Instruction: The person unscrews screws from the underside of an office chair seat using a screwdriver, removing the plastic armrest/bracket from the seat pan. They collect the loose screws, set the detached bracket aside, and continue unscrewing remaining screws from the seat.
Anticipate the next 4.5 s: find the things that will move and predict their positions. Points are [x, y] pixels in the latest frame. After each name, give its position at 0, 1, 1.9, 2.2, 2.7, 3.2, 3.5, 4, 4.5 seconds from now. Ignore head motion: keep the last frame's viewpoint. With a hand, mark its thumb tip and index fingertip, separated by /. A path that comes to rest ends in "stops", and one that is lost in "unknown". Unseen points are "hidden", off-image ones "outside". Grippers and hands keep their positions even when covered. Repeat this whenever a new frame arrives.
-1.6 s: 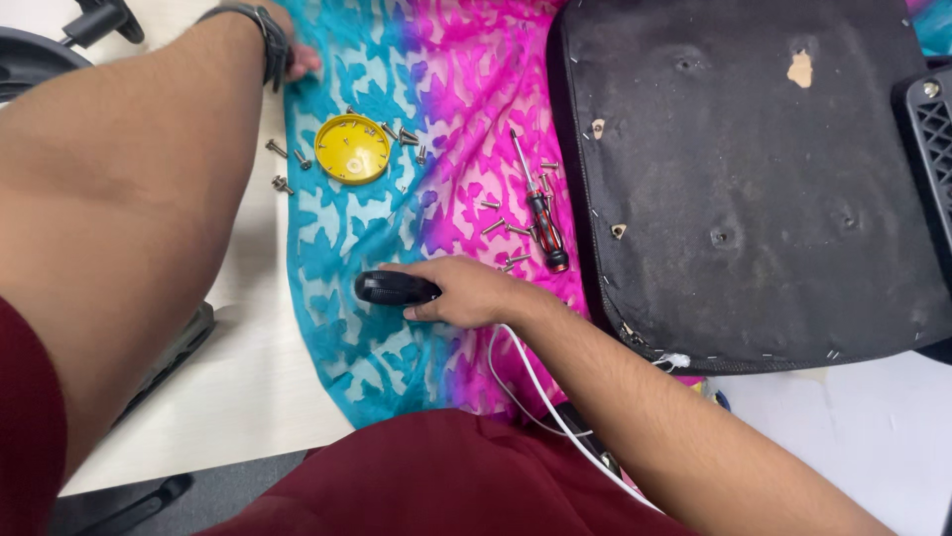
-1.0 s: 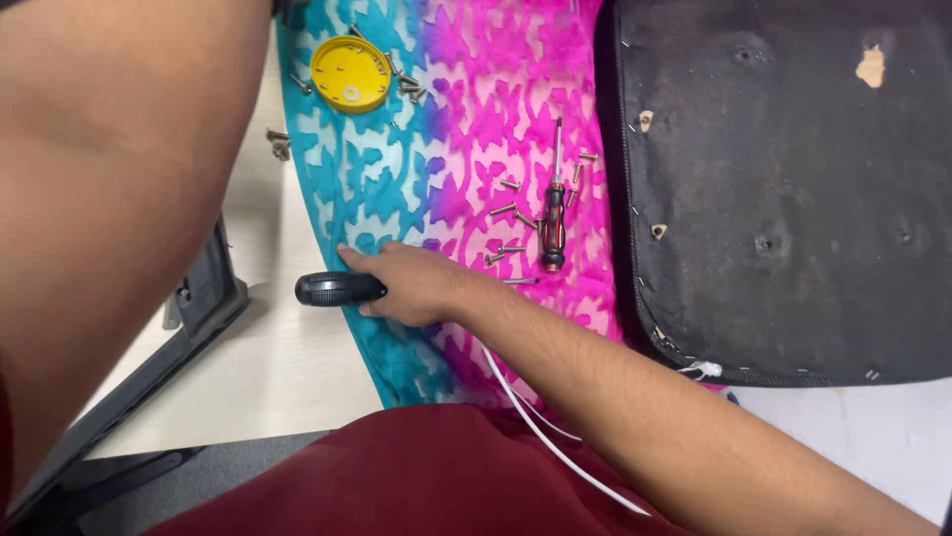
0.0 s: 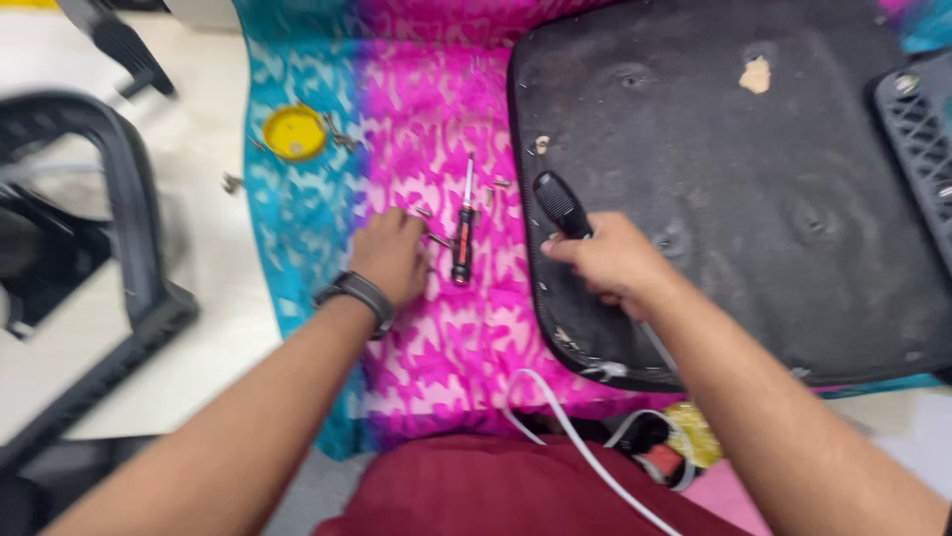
large black-handled screwdriver: [588, 246] [578, 231] [500, 225] [476, 243] [514, 197] [487, 214] [487, 221] [453, 200] [428, 188]
small red and black screwdriver: [466, 223] [433, 211] [320, 224] stops
left hand: [420, 253]/[417, 227] [455, 220]/[422, 220] [444, 278]/[444, 257] [437, 292]/[440, 274] [411, 232]/[416, 221] [445, 269]/[452, 236] [438, 244]/[449, 237] [366, 170]/[351, 158] [370, 240]/[370, 220]
right hand: [548, 245]/[559, 255] [549, 241]/[547, 244] [486, 240]/[489, 237] [449, 248]/[444, 239] [506, 208]/[514, 208] [497, 227]/[498, 210] [497, 230]/[498, 212] [423, 201]/[429, 204] [419, 211]/[424, 207]

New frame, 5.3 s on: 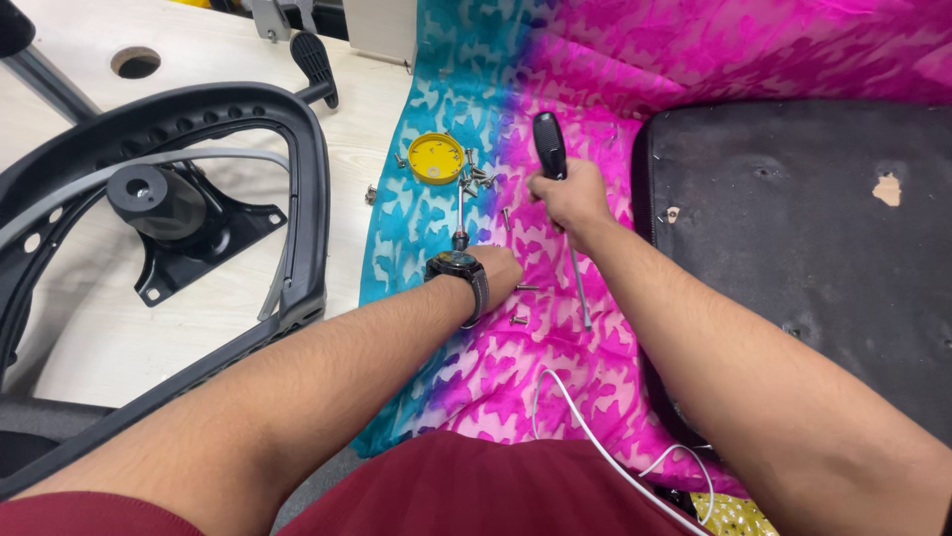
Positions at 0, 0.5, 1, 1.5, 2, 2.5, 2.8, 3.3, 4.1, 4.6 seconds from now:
large black-handled screwdriver: [561, 194] [548, 276] [567, 229] [542, 214] [577, 211] [593, 249] [662, 283] outside [670, 348] [848, 277]
small red and black screwdriver: [460, 238] [460, 238] [460, 238] [460, 238] [464, 264] [366, 189] [349, 211] stops
black chair seat with armrest: [815, 283] [815, 283] [815, 283] [815, 283] [815, 283] [815, 283] [815, 283] [848, 299] [858, 278] [858, 278]
left hand: [499, 280]/[498, 281] [499, 184]/[489, 158] [482, 242]/[480, 235] [475, 190]/[458, 160] [482, 256]/[455, 227] [408, 234]/[393, 210] [534, 248]/[517, 236] [672, 301]/[609, 298] [466, 267]/[457, 252] [612, 287]/[578, 285]
right hand: [529, 200]/[530, 196] [540, 298]/[546, 286] [532, 229]/[537, 235] [531, 233]/[550, 233] [541, 191]/[555, 204] [557, 237]/[573, 247] [628, 267]/[636, 273] outside [642, 368]/[653, 361] [822, 294]/[844, 282]

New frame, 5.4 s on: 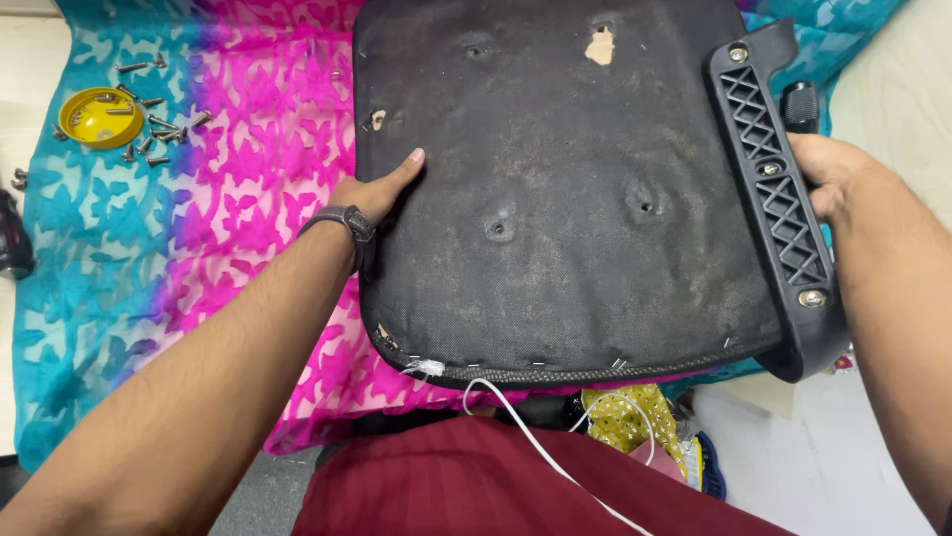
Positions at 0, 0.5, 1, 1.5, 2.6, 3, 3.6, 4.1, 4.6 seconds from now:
large black-handled screwdriver: [802, 119] [810, 104] [796, 116] [834, 110] [791, 176] [791, 194] [812, 260] [888, 275] [941, 106]
black chair seat with armrest: [565, 156] [570, 151] [569, 157] [578, 157] [597, 151] [631, 147] [603, 172] [598, 173] [610, 152]
pink and teal patterned cloth: [268, 179] [268, 179] [268, 179] [268, 179] [268, 179] [268, 179] [705, 210] [722, 214] [370, 174]
left hand: [426, 155]/[384, 187] [420, 156]/[363, 185] [423, 145]/[418, 179] [414, 133]/[393, 172] [708, 198]/[661, 165] [828, 189]/[754, 107] [778, 169]/[695, 112] [785, 161]/[714, 100] [763, 186]/[699, 183]
right hand: [752, 136]/[739, 156] [752, 130]/[741, 143] [744, 140]/[733, 154] [774, 141]/[760, 151] [764, 196]/[771, 207] [765, 208]/[780, 219] [799, 264]/[818, 272] [861, 270]/[885, 279] [905, 50]/[899, 73]

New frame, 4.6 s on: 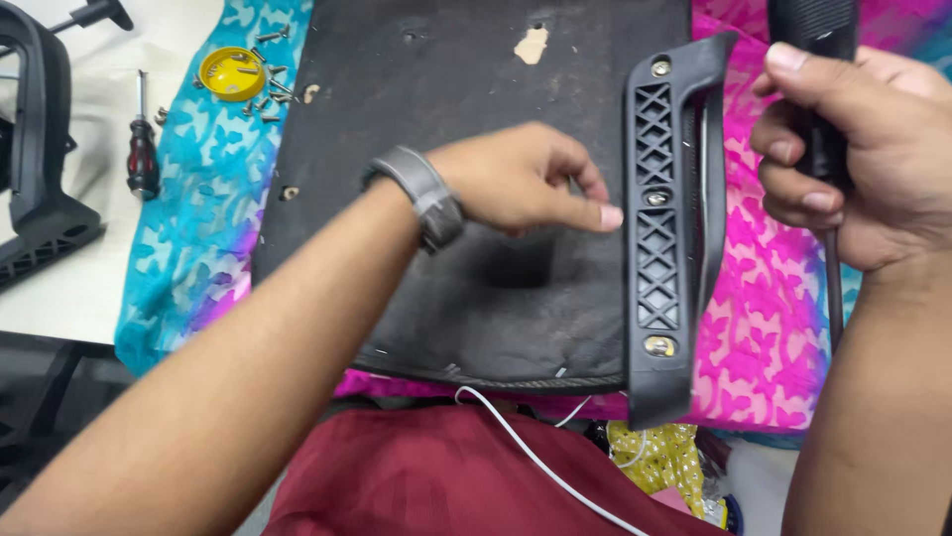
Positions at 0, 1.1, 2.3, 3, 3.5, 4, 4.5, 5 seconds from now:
large black-handled screwdriver: [826, 156] [370, 52] [509, 118] [891, 166] [928, 214] outside [790, 177] [785, 115]
black chair seat with armrest: [476, 156] [476, 156] [476, 156] [476, 156] [476, 156] [476, 156] [512, 160] [495, 149]
left hand: [608, 217]/[576, 201] [290, 166]/[271, 132] [401, 185]/[406, 188] [649, 406]/[614, 244] [710, 418]/[669, 235] [685, 452]/[687, 272] [392, 146]/[320, 140] [317, 78]/[320, 113]
right hand: [780, 70]/[779, 101] [338, 36]/[357, 46] [451, 100]/[462, 103] outside/[943, 129] outside/[943, 169] outside [734, 170]/[728, 170] [739, 127]/[724, 132]

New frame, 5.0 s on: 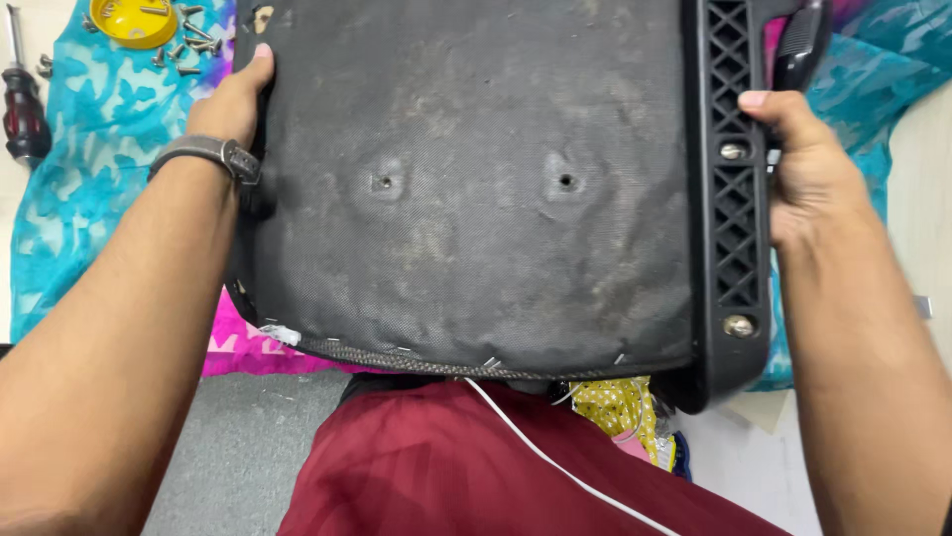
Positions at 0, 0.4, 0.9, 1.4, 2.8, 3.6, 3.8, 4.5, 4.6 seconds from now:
large black-handled screwdriver: [788, 82] [855, 79] [779, 122] [837, 125] outside outside outside outside outside
black chair seat with armrest: [483, 127] [503, 125] [478, 128] [511, 130] [529, 168] stops
silver screw with washer: [738, 325] [738, 325] [738, 325] [738, 325] [738, 325] [738, 325] [738, 325] [751, 348] [760, 357]
left hand: [257, 44]/[259, 88] [298, 69]/[283, 111] [292, 83]/[279, 127] [332, 85]/[319, 130] [732, 445]/[699, 220] [745, 417]/[730, 250] [746, 401]/[727, 253] [748, 396]/[733, 285] [745, 395]/[731, 284]
right hand: [743, 96]/[721, 101] [780, 107]/[766, 112] [730, 126]/[717, 144] [770, 131]/[776, 156] outside outside outside outside outside

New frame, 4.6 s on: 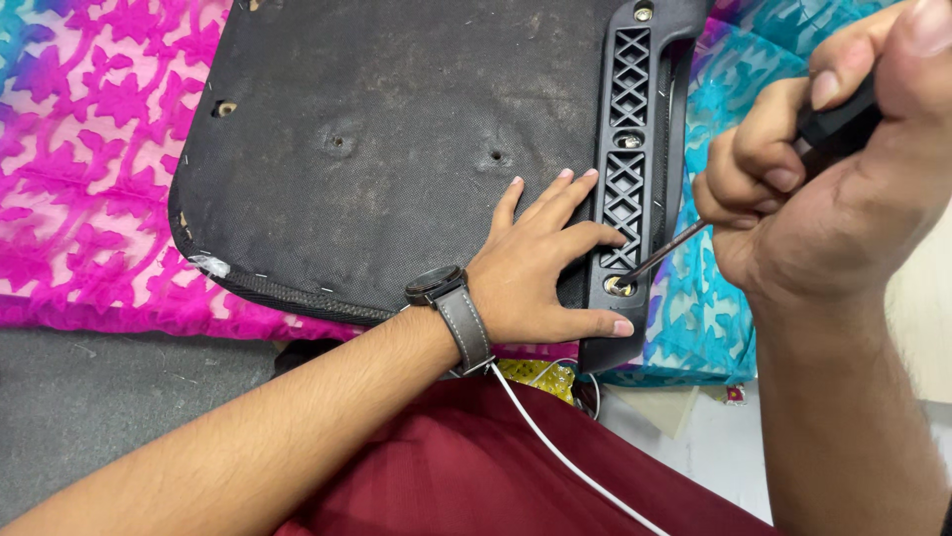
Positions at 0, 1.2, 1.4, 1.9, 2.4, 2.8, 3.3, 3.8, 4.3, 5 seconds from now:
large black-handled screwdriver: [803, 156] [821, 171] [803, 155] [797, 160] [800, 149] [791, 141] [779, 131] [821, 122] [793, 111] [904, 204]
silver screw with washer: [619, 286] hidden hidden hidden [629, 282] [630, 287] [632, 291] [630, 275] [637, 282] [639, 285]
left hand: [621, 337]/[616, 240] [687, 273]/[689, 258] [681, 269]/[670, 252] [677, 270]/[664, 249] [672, 272]/[665, 250] [674, 272]/[649, 241] [677, 277]/[672, 263] [675, 250]/[689, 248] [678, 258]/[675, 252] [641, 308]/[649, 292]
right hand: outside/[853, 100] [793, 147]/[818, 201] [878, 141]/[874, 189] [896, 76]/[869, 92] outside/[883, 1] outside outside outside outside [872, 101]/[905, 85]

